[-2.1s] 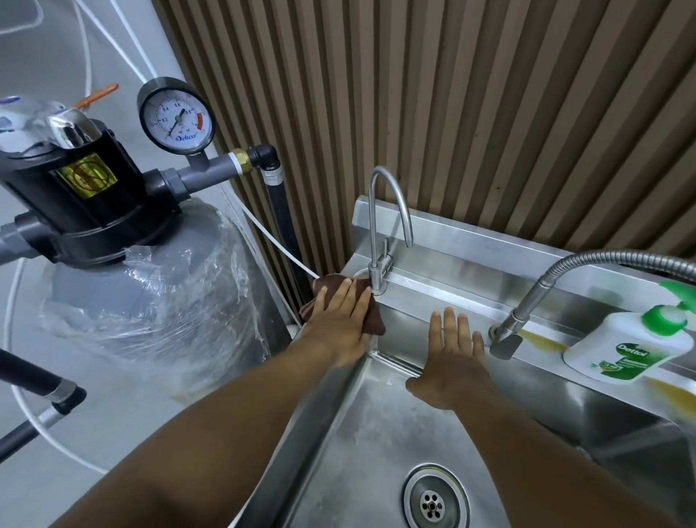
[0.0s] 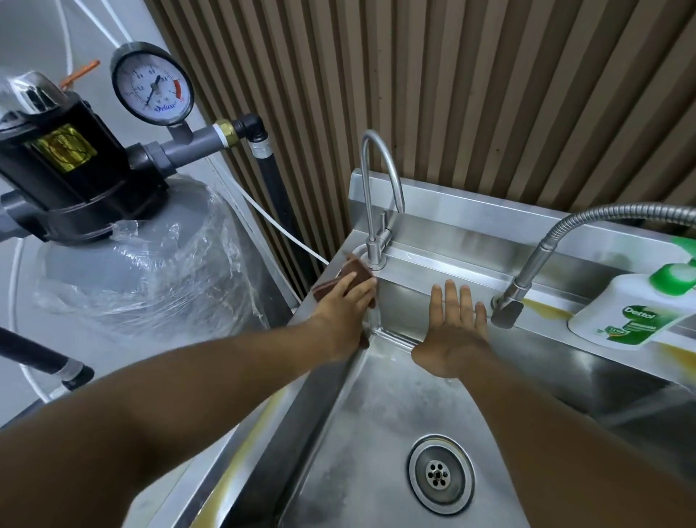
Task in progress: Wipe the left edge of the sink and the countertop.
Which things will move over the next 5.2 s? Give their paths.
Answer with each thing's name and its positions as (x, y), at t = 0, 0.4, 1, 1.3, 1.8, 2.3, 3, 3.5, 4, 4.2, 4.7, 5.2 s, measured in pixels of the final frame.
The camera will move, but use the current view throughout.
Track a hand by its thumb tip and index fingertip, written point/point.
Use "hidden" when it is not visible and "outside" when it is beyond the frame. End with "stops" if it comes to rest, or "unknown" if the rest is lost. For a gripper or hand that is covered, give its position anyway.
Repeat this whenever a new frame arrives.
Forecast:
brown cloth: (348, 294) (343, 300) (334, 311) (290, 385) (300, 352) (292, 371) (279, 373) (253, 415) (219, 489) (234, 472) (276, 409) (300, 367)
right hand: (425, 349)/(438, 287) (429, 350)/(439, 286) (429, 352)/(439, 288) (429, 349)/(439, 288) (421, 331)/(433, 286) (333, 419)/(306, 354) (288, 430)/(304, 361) (270, 478)/(282, 404) outside/(228, 517) (216, 526)/(210, 517) (288, 422)/(278, 409) (317, 373)/(309, 374)

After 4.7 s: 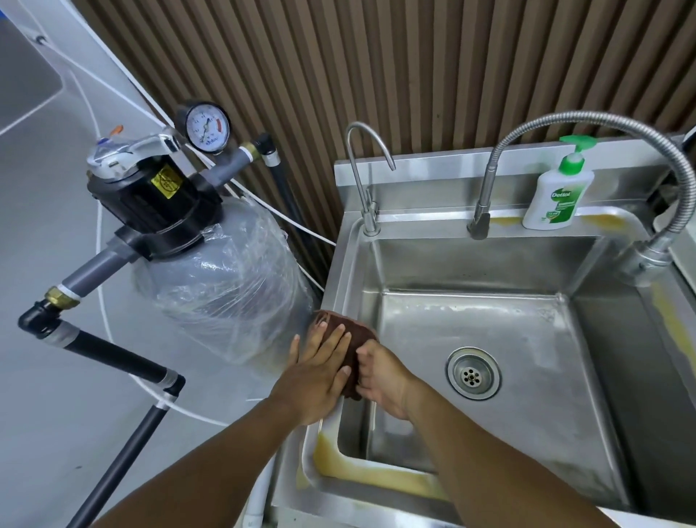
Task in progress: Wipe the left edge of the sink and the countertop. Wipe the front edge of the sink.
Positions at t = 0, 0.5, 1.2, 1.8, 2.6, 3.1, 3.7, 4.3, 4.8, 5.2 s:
brown cloth: (344, 348) (347, 318) (349, 319) (338, 385) (337, 458) (346, 477) (355, 484) (394, 490) (430, 499) (405, 493)
left hand: (345, 366)/(346, 330) (358, 335)/(353, 304) (362, 337)/(352, 299) (349, 405)/(340, 358) (340, 499)/(324, 445) (349, 490)/(344, 432) (385, 507)/(348, 443) (401, 501)/(406, 443) (448, 515)/(439, 450) (410, 523)/(405, 470)
right hand: (357, 353)/(342, 354) (363, 316)/(353, 327) (361, 322)/(350, 333) (350, 374)/(349, 397) (349, 432)/(351, 464) (372, 458)/(383, 471) (394, 475)/(413, 493) outside/(463, 443) outside/(498, 458) outside/(504, 492)

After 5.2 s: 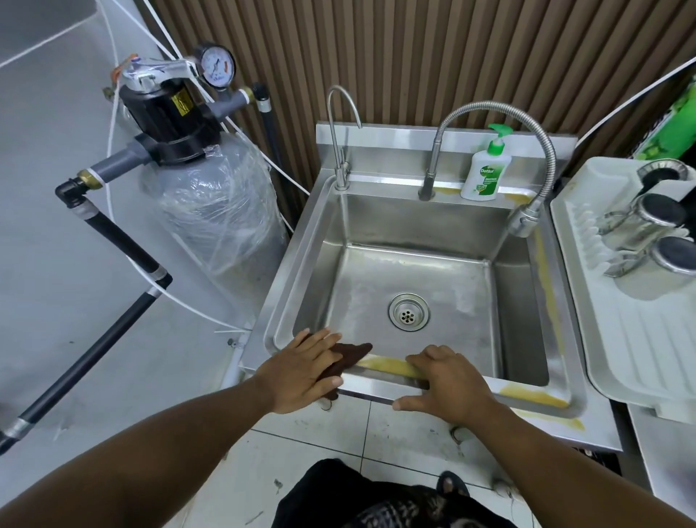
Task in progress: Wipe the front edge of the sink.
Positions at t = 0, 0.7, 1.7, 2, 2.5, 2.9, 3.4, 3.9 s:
brown cloth: (337, 361) (360, 371) (337, 369) (335, 371) (345, 371) (308, 357) (375, 374) (364, 373)
left hand: (337, 375)/(340, 351) (365, 406)/(365, 362) (334, 421)/(341, 356) (333, 431)/(343, 354) (341, 425)/(352, 354) (310, 382)/(316, 333) (385, 396)/(384, 340) (357, 425)/(372, 360)
right hand: (393, 404)/(406, 365) (393, 405)/(411, 370) (425, 412)/(450, 391) (428, 412)/(451, 393) (424, 412)/(442, 383) (424, 412)/(446, 380) (424, 412)/(446, 381) (424, 410)/(448, 388)

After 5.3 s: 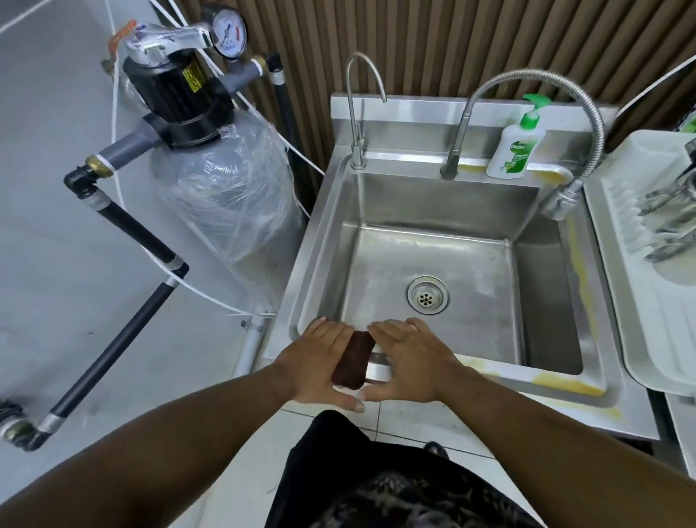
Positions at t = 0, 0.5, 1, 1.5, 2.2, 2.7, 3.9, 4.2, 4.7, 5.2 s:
brown cloth: (348, 357) (347, 357) (388, 367) (352, 356) (340, 352) (400, 369) (440, 377) (486, 385) (482, 376) (528, 390)
left hand: (365, 408)/(354, 338) (366, 396)/(356, 368) (419, 409)/(401, 363) (361, 416)/(367, 335) (344, 414)/(361, 334) (401, 435)/(422, 343) (433, 442)/(459, 356) (486, 458)/(510, 364) (444, 386)/(462, 353) (498, 403)/(510, 364)
right hand: (357, 394)/(369, 332) (351, 383)/(380, 355) (397, 398)/(423, 363) (364, 411)/(374, 358) (350, 389)/(369, 359) (413, 407)/(431, 376) (450, 417)/(461, 383) (503, 429)/(509, 389) (470, 390)/(478, 366) (532, 405)/(528, 385)

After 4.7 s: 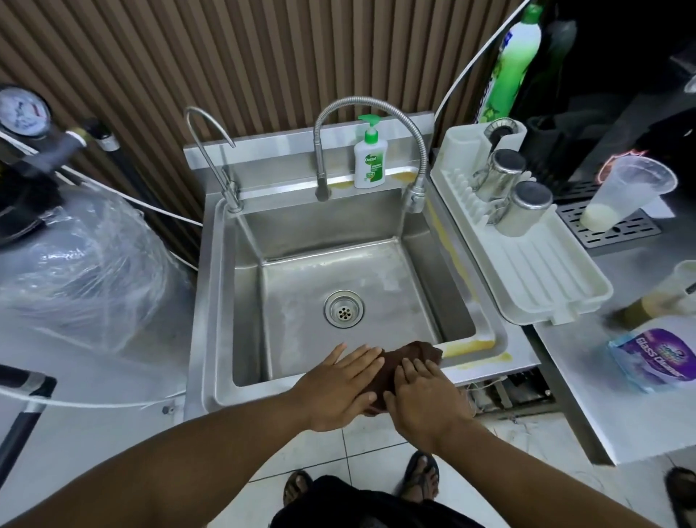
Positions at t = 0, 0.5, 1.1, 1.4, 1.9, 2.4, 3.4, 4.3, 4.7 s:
brown cloth: (400, 370) (439, 366) (496, 345) (490, 345) (507, 347) (485, 347) (492, 348) (463, 354) (380, 366)
left hand: (372, 393)/(379, 355) (421, 388)/(421, 348) (484, 377)/(471, 338) (442, 355)/(433, 319) (425, 351)/(414, 322) (418, 345)/(409, 317) (421, 345)/(409, 319) (304, 351)/(296, 340) (289, 349)/(284, 338)
right hand: (388, 390)/(395, 361) (441, 380)/(439, 361) (504, 373)/(495, 346) (457, 354)/(486, 339) (480, 364)/(501, 354) (458, 355)/(482, 334) (477, 358)/(491, 334) (439, 355)/(449, 338) (338, 358)/(352, 374)

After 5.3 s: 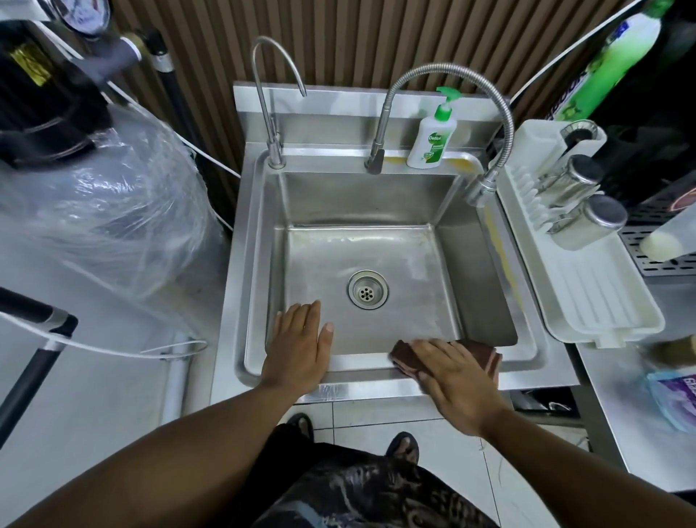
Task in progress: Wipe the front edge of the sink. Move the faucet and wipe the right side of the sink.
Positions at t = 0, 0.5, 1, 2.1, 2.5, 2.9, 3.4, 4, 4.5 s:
brown cloth: (448, 359) (451, 368) (536, 363) (537, 335) (522, 288) (529, 314) (524, 295) (509, 260) (515, 281)
flexible metal gooseneck faucet: (459, 71) (459, 71) (459, 71) (458, 76) (439, 79) (432, 81) (409, 87) (383, 94) (383, 98)
left hand: (326, 324)/(315, 305) (343, 333)/(329, 307) (444, 331)/(417, 304) (512, 185)/(492, 179) (465, 212)/(449, 203) (447, 212)/(410, 205) unknown
right hand: (422, 371)/(412, 343) (424, 383)/(422, 351) (515, 380)/(508, 353) (490, 347)/(522, 319) (481, 298)/(508, 274) (494, 330)/(514, 306) (487, 310)/(510, 285) (472, 273)/(498, 250) (471, 291)/(505, 272)

